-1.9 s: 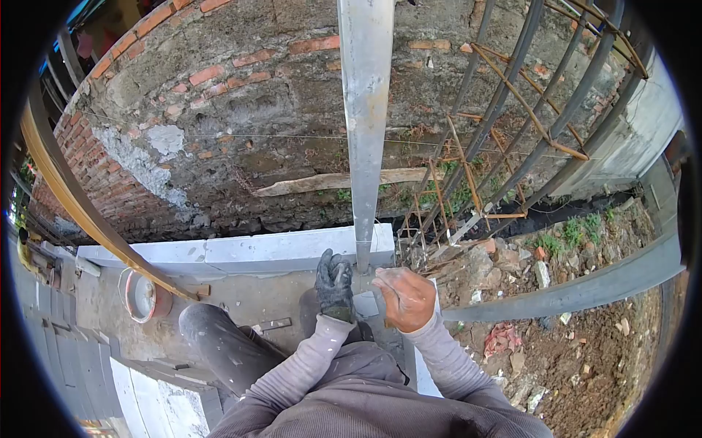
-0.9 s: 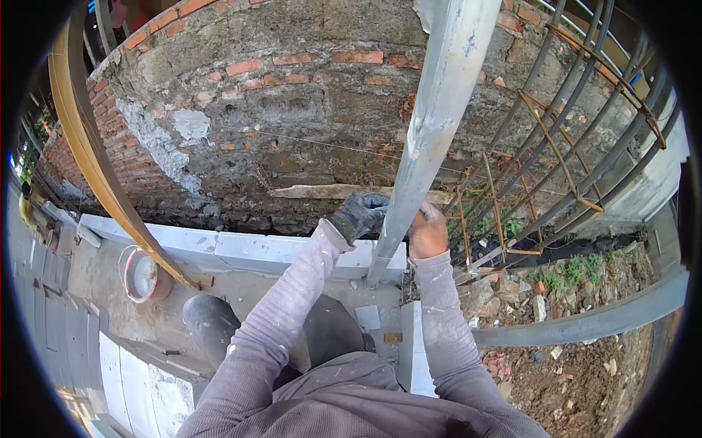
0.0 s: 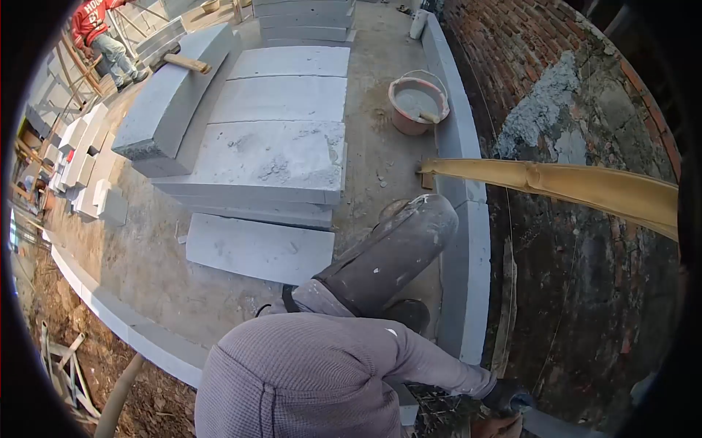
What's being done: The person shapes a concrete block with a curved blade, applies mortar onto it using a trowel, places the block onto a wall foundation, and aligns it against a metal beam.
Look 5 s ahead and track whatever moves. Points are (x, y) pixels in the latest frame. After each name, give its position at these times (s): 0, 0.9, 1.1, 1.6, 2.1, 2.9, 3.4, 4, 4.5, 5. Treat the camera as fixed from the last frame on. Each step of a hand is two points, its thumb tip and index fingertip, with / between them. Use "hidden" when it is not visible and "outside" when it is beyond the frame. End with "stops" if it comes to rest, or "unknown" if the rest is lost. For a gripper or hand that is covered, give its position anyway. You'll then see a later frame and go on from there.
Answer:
left hand: (510, 419)/(537, 402) (515, 413)/(545, 389) (514, 416)/(545, 394) (518, 410)/(539, 398) (518, 412)/(536, 400) (523, 418)/(542, 402) (501, 388)/(527, 364) (405, 168)/(413, 151) (315, 106)/(313, 84) (317, 104)/(313, 80)
right hand: (518, 413)/(520, 415) (533, 402)/(538, 408) (533, 401)/(539, 405) (534, 403)/(539, 420) (536, 401)/(539, 419) (495, 413)/(506, 423) (463, 388)/(475, 390) (416, 365)/(422, 365) (423, 276)/(430, 272) (437, 118)/(442, 123)

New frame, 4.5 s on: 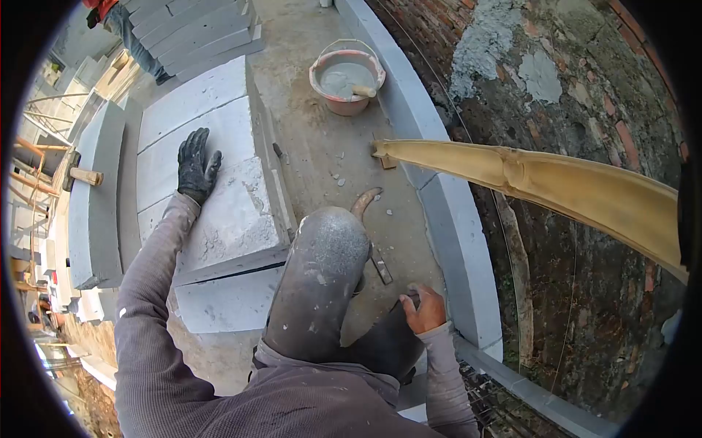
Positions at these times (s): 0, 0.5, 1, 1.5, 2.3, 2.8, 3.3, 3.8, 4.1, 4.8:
wooden-handled mortar trowel: (361, 91) (361, 91) (333, 91) (339, 93) (336, 92) (331, 104) (327, 109) (345, 190) (422, 288) (490, 319)
left hand: (218, 152)/(206, 129) (220, 149)/(207, 121) (221, 151)/(210, 129) (225, 155)/(213, 132) (226, 157)/(213, 131) (225, 154)/(214, 126) (227, 154)/(217, 126) stops
right hand: (406, 295)/(414, 286) (367, 96)/(376, 98) (319, 78)/(327, 87) (332, 83)/(342, 92) (326, 89)/(327, 101) (317, 105)/(317, 119) (321, 122)/(327, 135) (339, 222)/(343, 235) (396, 309)/(390, 313) (495, 315)/(498, 305)

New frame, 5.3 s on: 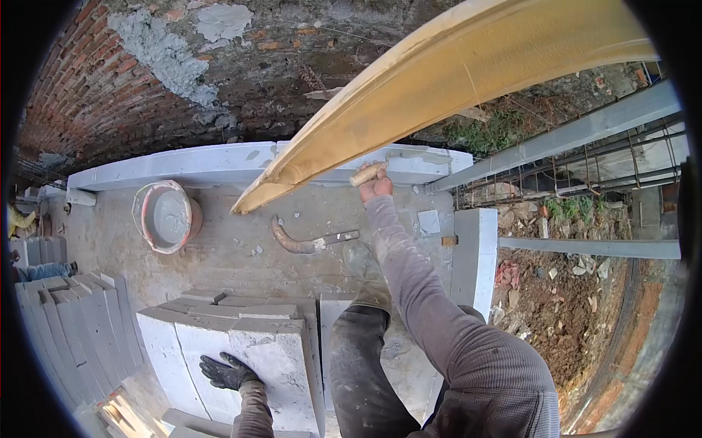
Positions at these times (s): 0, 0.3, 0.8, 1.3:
wooden-handled mortar trowel: (385, 165) (348, 176) (373, 205) (405, 215)
right hand: (385, 162)/(375, 157) (365, 162)/(357, 157) (373, 189)/(374, 190) (395, 238)/(402, 235)

